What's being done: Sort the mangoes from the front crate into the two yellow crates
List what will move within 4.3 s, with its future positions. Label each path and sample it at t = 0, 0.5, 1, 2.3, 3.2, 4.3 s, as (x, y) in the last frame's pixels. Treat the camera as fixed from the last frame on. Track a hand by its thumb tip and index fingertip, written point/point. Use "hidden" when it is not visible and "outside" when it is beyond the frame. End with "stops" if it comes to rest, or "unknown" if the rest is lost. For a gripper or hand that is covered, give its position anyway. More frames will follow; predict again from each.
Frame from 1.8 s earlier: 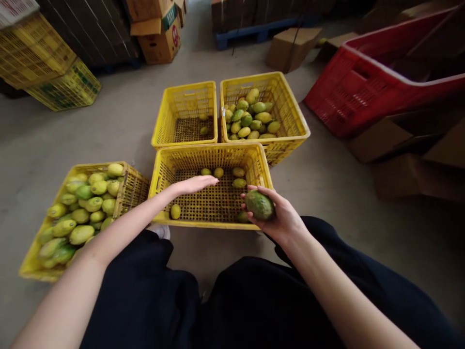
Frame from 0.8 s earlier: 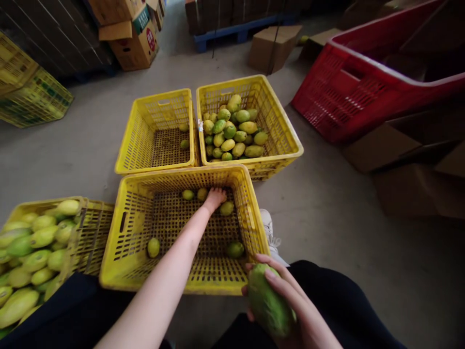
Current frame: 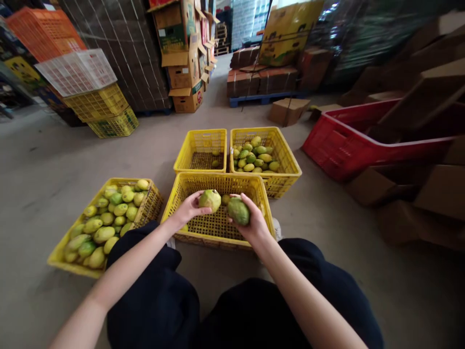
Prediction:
dark green mango: (238, 211) (231, 201) (221, 201) (217, 203) (216, 205) (214, 200)
wrinkled yellow-green mango: (210, 201) (208, 203) (199, 202) (193, 202) (189, 199) (185, 196)
left hand: (213, 210)/(211, 193) (217, 216)/(209, 191) (210, 219)/(201, 185) (189, 196)/(188, 195) (187, 186)/(189, 191) (179, 192)/(185, 188)
right hand: (237, 194)/(232, 196) (234, 185)/(230, 187) (224, 187)/(214, 189) (218, 189)/(213, 192) (216, 192)/(212, 194) (217, 188)/(213, 189)

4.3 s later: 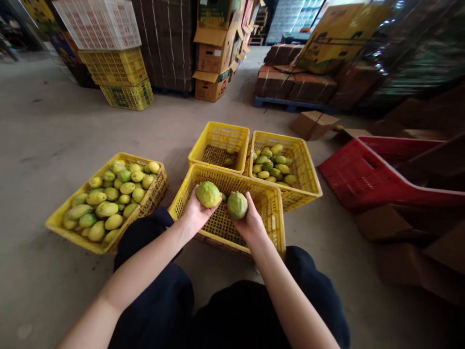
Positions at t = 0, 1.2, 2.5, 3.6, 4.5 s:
dark green mango: (237, 205) (236, 205) (236, 203) (243, 197) (243, 199)
wrinkled yellow-green mango: (209, 194) (213, 196) (208, 196) (221, 194) (209, 202)
left hand: (200, 187)/(208, 184) (206, 184)/(219, 190) (203, 184)/(215, 192) (232, 209)/(219, 184) (206, 188)/(220, 184)
right hand: (243, 192)/(239, 193) (240, 196)/(234, 193) (239, 191)/(228, 199) (232, 207)/(250, 189) (243, 191)/(245, 188)

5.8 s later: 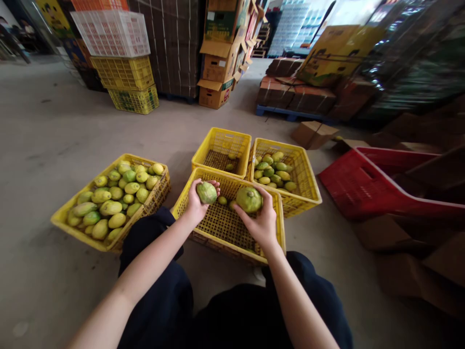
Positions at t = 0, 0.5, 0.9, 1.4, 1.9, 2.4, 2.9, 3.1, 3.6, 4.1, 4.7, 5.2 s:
dark green mango: (206, 192) (213, 201) (210, 203) (213, 197) (212, 193) (211, 197) (211, 194) (215, 193) (214, 195) (213, 189) (231, 195) (230, 193)
wrinkled yellow-green mango: (248, 200) (231, 209) (231, 213) (232, 207) (235, 204) (242, 208) (241, 207) (242, 207) (244, 210) (257, 206) (278, 207) (281, 207)
left hand: (201, 180)/(211, 179) (208, 182)/(220, 185) (207, 181)/(218, 180) (207, 187)/(216, 185) (205, 184)/(212, 183) (209, 183)/(212, 184) (209, 182)/(223, 184) (211, 181)/(228, 182) (209, 181)/(223, 181) (212, 181)/(225, 178) (237, 182)/(245, 176) (239, 183)/(247, 174)
right hand: (234, 205)/(251, 187) (222, 215)/(228, 194) (221, 220)/(228, 199) (235, 198)/(230, 201) (242, 196)/(234, 197) (247, 193)/(241, 197) (245, 196)/(241, 197) (251, 194)/(243, 196) (249, 199)/(247, 199) (264, 195)/(251, 193) (292, 197)/(288, 190) (295, 197)/(294, 192)

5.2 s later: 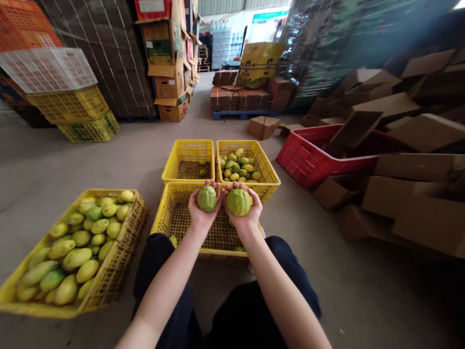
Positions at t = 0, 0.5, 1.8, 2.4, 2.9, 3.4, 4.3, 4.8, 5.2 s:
dark green mango: (207, 199) (200, 256) (183, 163) stops
large yellow mango: (173, 240) (173, 240) (173, 240) (173, 240) (173, 240) (182, 237) (275, 224) (284, 227) (275, 222)
smooth yellow mango: hidden (233, 220) (233, 220) (233, 220) (233, 220) (233, 220) (233, 220) (235, 221) (224, 227)
left hand: (200, 190)/(205, 180) (200, 239)/(205, 236) (182, 232)/(179, 224) (192, 243)/(186, 241) (186, 239)/(184, 236) (191, 243)/(189, 236) (221, 231)/(219, 235) (238, 233)/(239, 220) (233, 236)/(231, 231)

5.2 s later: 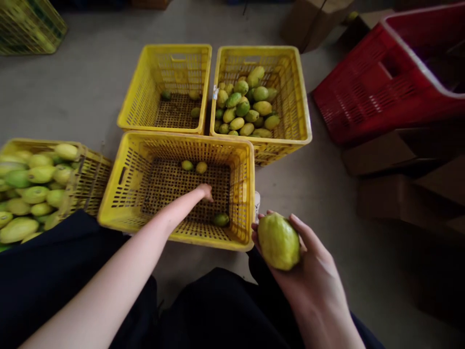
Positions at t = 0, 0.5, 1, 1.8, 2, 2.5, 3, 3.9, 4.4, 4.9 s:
large yellow mango: (278, 241) (202, 235) (149, 201) (121, 220) (128, 219) (123, 223) (127, 220) (118, 233) (123, 222) (145, 205)
smooth yellow mango: (208, 193) (134, 203) (67, 212) (92, 203) (101, 201) (108, 199) (115, 194) (134, 182) (140, 172) (145, 171)
left hand: (218, 202)/(218, 194) (139, 178)/(163, 182) (75, 180)/(84, 180) (77, 172)/(99, 175) (78, 176)/(106, 168) (85, 180)/(112, 169) (89, 180)/(112, 168) (110, 172)/(119, 164) (112, 168)/(124, 146) (116, 165)/(125, 147)
right hand: (284, 212)/(272, 212) (215, 210)/(218, 196) (184, 172)/(147, 192) (165, 166)/(137, 224) (173, 163)/(137, 221) (172, 160)/(138, 223) (172, 161)/(134, 219) (162, 164)/(160, 216) (174, 156)/(155, 215) (185, 155)/(151, 168)

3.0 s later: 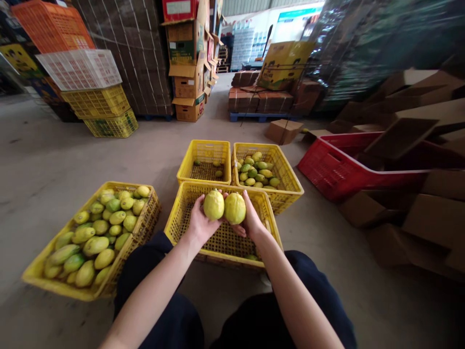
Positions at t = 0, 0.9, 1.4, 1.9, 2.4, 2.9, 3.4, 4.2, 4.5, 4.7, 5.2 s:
large yellow mango: (235, 208) (238, 206) (237, 204) (238, 204) (237, 206) (237, 206) (232, 206) (240, 203) (243, 203) (234, 208) (230, 229)
smooth yellow mango: (214, 205) (217, 199) (217, 196) (218, 197) (217, 197) (217, 197) (213, 195) (207, 222) (215, 158) (197, 168) (197, 168)
left hand: (206, 195)/(218, 191) (212, 194)/(222, 189) (213, 192)/(219, 183) (213, 192)/(220, 184) (212, 191)/(221, 185) (213, 191)/(221, 185) (208, 189)/(214, 183) (213, 209)/(213, 209) (206, 160)/(209, 159) (214, 217)/(215, 222) (187, 235)/(184, 226)
right hand: (242, 191)/(226, 216) (247, 188)/(240, 215) (247, 187)/(239, 213) (251, 187)/(227, 195) (248, 187)/(227, 196) (246, 186)/(228, 196) (241, 189)/(228, 197) unknown

